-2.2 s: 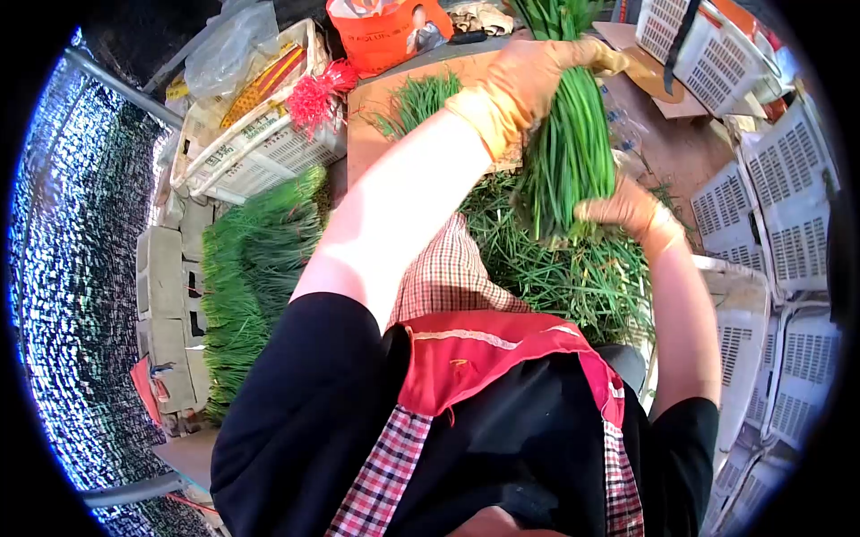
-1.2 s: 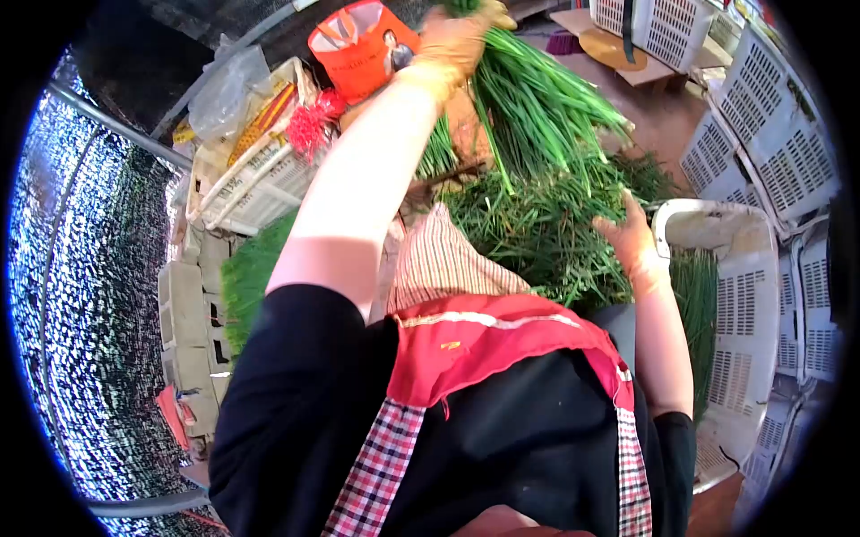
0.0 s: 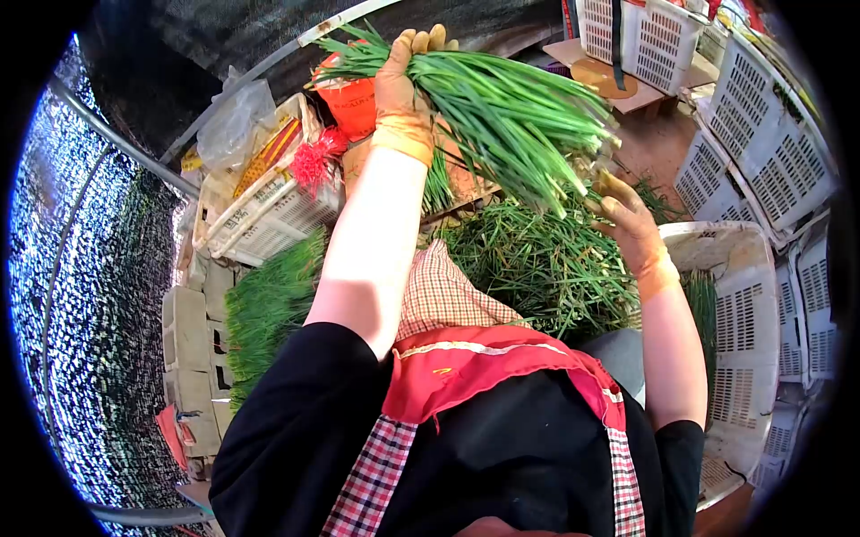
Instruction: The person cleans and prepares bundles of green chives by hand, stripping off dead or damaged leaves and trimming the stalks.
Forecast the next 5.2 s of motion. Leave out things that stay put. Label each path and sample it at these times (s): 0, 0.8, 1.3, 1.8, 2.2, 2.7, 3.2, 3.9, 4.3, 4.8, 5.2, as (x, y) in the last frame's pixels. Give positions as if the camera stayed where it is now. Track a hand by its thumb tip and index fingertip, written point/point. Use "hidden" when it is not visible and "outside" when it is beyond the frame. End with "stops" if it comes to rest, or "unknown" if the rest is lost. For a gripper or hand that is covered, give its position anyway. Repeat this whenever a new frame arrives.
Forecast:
large bunch of green chives: (484, 107) (479, 121) (459, 118) (479, 127) (466, 120) (462, 132) (457, 150) (447, 174) (445, 181) (438, 188) (442, 196)
left hand: (397, 38)/(411, 37) (395, 61)/(413, 63) (365, 61)/(379, 58) (383, 59)/(403, 56) (361, 56)/(378, 50) (361, 60)/(376, 52) (375, 64)/(379, 69) (411, 125)/(429, 137) (394, 130)/(414, 127) (394, 142)/(377, 152) (371, 169)/(399, 186)
right hand: (607, 199)/(603, 185) (574, 153)/(560, 147) (583, 240)/(590, 228) (581, 189)/(573, 177) (585, 205)/(584, 185) (579, 212)/(582, 176) (601, 202)/(594, 185) (564, 228)/(563, 194) (627, 200)/(614, 208) (552, 222)/(549, 199) (568, 232)/(567, 225)

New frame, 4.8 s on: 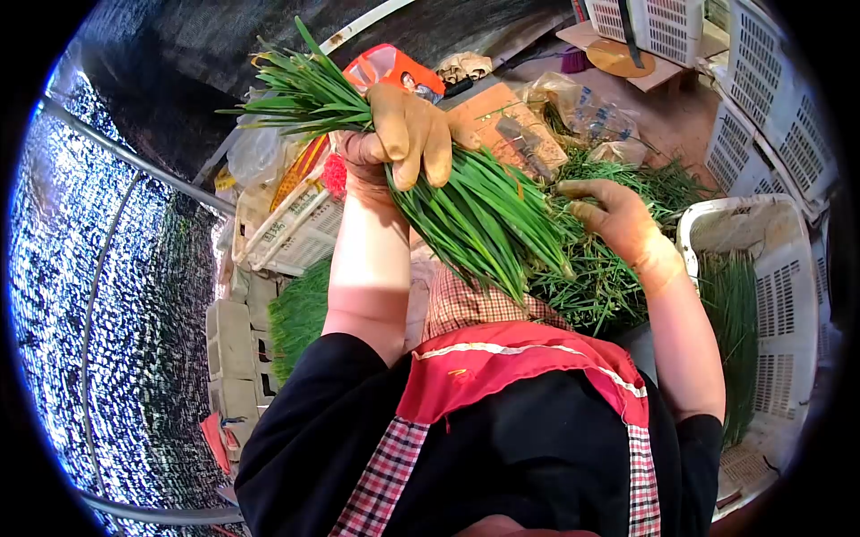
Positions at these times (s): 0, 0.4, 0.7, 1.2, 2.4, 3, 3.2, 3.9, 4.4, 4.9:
large bunch of green chives: (437, 185) (441, 192) (440, 192) (423, 196) (411, 205) (407, 211) (404, 209) (415, 197) (425, 186) (411, 184)
left hand: (384, 146)/(376, 157) (367, 174)/(398, 187) (363, 162)/(388, 177) (338, 178)/(357, 184) (324, 199)/(338, 211) (318, 208)/(332, 218) (315, 209)/(332, 219) (361, 202)/(394, 212) (361, 171)/(387, 179) (370, 191)/(397, 200)
right hand: (573, 210)/(569, 187) (594, 219)/(593, 212) (583, 259)/(576, 221) (600, 248)/(606, 216) (541, 244)/(537, 246) (535, 244)/(530, 223) (544, 228)/(538, 225) (582, 242)/(587, 249) (634, 187)/(634, 191) (590, 208)/(587, 194)

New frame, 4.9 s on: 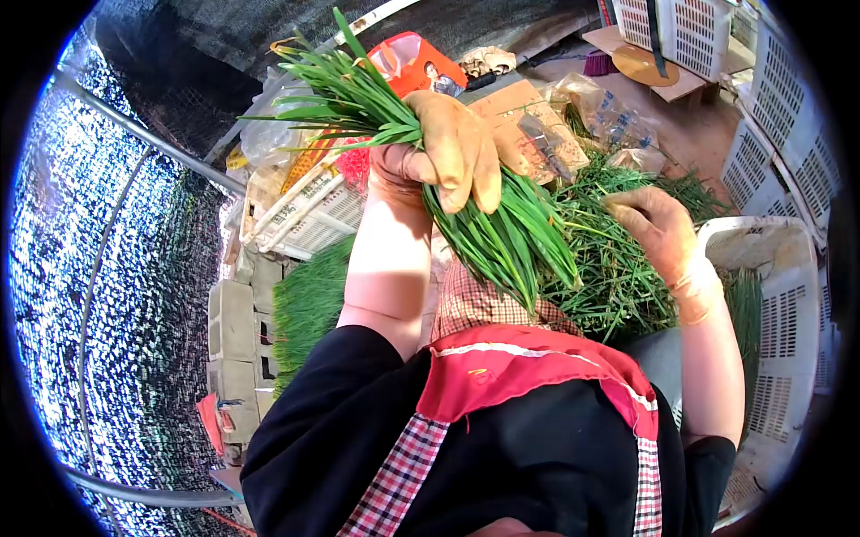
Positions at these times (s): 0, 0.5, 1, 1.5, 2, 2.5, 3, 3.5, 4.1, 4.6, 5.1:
large bunch of green chives: (454, 175) (462, 181) (484, 170) (497, 161) (470, 166) (472, 164) (513, 186) (592, 164) (556, 216) (449, 264) (433, 272)
left hand: (411, 179)/(437, 190) (447, 175)/(466, 183) (469, 123)/(486, 119) (485, 103)/(500, 99) (430, 113)/(444, 108) (446, 110)/(461, 104) (495, 124)/(526, 130) (628, 108)/(619, 98) (564, 175)/(567, 151) (403, 240)/(416, 233) (391, 250)/(402, 245)
right hand: (619, 215)/(616, 200) (613, 177)/(595, 181) (653, 239)/(658, 233) (613, 229)/(614, 227) (605, 216)/(606, 184) (678, 265)/(669, 269) (616, 260)/(615, 267) (552, 191)/(602, 118) (544, 234)/(523, 200) (547, 296)/(543, 274) (645, 241)/(640, 227)

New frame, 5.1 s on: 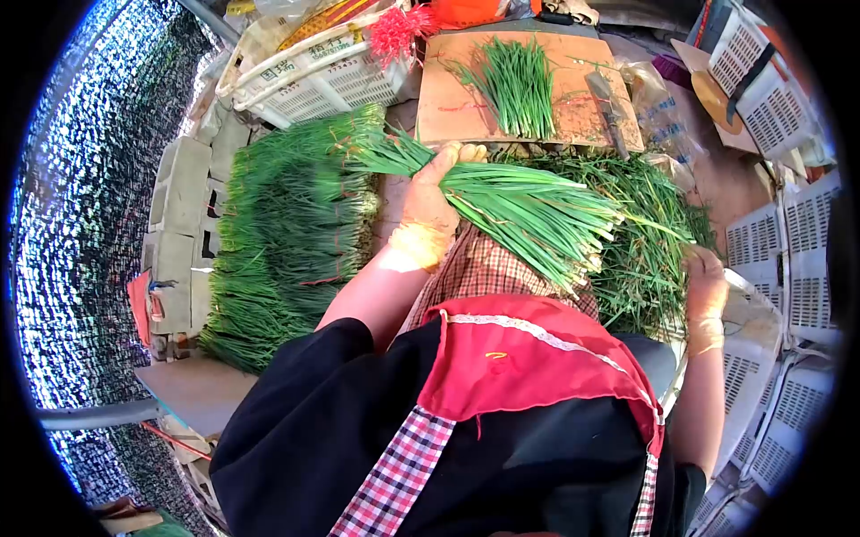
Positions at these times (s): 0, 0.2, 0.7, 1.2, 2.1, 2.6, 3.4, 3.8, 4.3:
large bunch of green chives: (494, 197) (488, 193) (473, 189) (491, 198) (490, 206) (480, 191) (492, 185) stops
left hand: (451, 150)/(466, 149) (452, 153)/(461, 150) (431, 151)/(440, 153) (434, 152)/(444, 156) (431, 169)/(433, 168) (438, 143)/(451, 140) (465, 134)/(481, 138) (447, 137)/(459, 140) (444, 139)/(457, 141)
right hand: (690, 262)/(690, 247) (647, 216)/(642, 183) (594, 193)/(588, 189) (645, 220)/(644, 189) (609, 247)/(605, 246) (635, 235)/(636, 232) (552, 163)/(547, 169) (704, 244)/(701, 226) (582, 243)/(580, 228)

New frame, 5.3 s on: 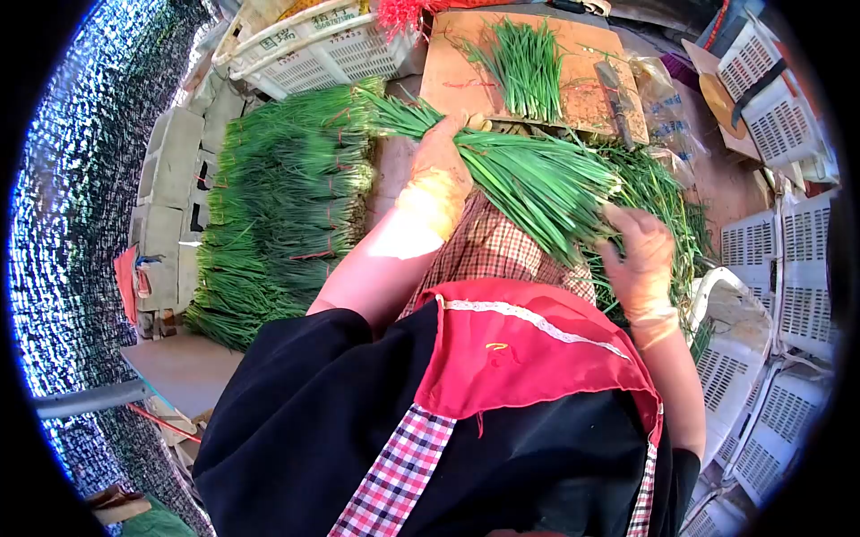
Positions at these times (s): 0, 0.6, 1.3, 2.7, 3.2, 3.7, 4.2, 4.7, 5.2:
large bunch of green chives: (504, 164) (497, 161) (499, 162) (491, 163) (494, 164) (490, 161) (487, 162) (485, 160) (476, 160)
left hand: (457, 113)/(473, 117) (459, 113)/(473, 120) (462, 115)/(481, 119) (473, 120)/(493, 131) (472, 120)/(479, 121) (469, 121)/(482, 126) (464, 122)/(480, 127) (466, 118)/(482, 121) (453, 119)/(474, 125)
right hand: (613, 240)/(612, 208) (600, 216)/(589, 198) (579, 155)/(582, 146) (534, 182)/(537, 197) (771, 225)/(760, 232) (546, 204)/(528, 180) (537, 156)/(529, 143) (543, 164)/(506, 128) (523, 153)/(511, 142)

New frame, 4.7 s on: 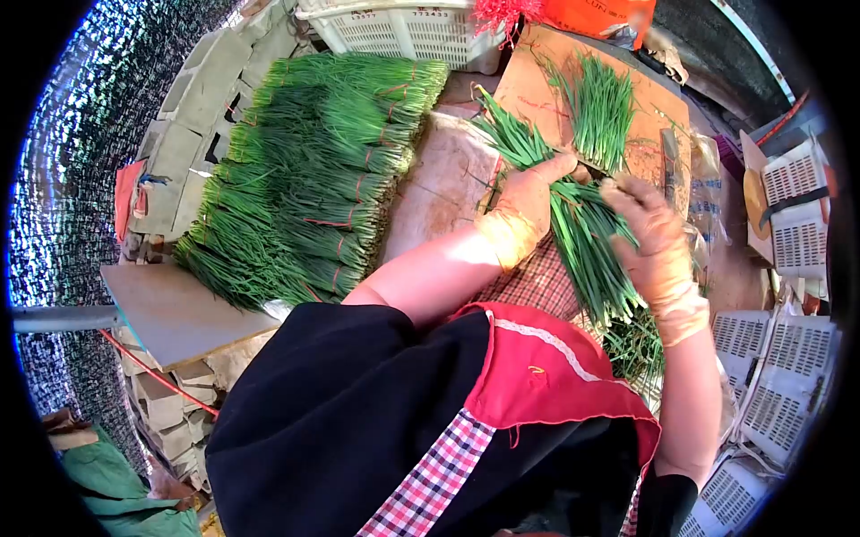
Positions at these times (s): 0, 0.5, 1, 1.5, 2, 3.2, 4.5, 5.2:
large bunch of green chives: (567, 204) (558, 201) (565, 206) (572, 215) (574, 216) (573, 205) (565, 212) (567, 228)
left hand: (564, 157)/(576, 166) (552, 153)/(567, 166) (557, 155)/(565, 163) (547, 152)/(560, 161) (550, 158)/(562, 170) (564, 158)/(577, 163) (549, 158)/(558, 170) (511, 160)/(523, 177)
right hand: (624, 233)/(611, 191) (612, 216)/(608, 203) (778, 313)/(774, 291) (783, 312)/(778, 295) (621, 265)/(625, 276) (576, 229)/(590, 224) (649, 283)/(651, 273) (672, 330)/(683, 321)

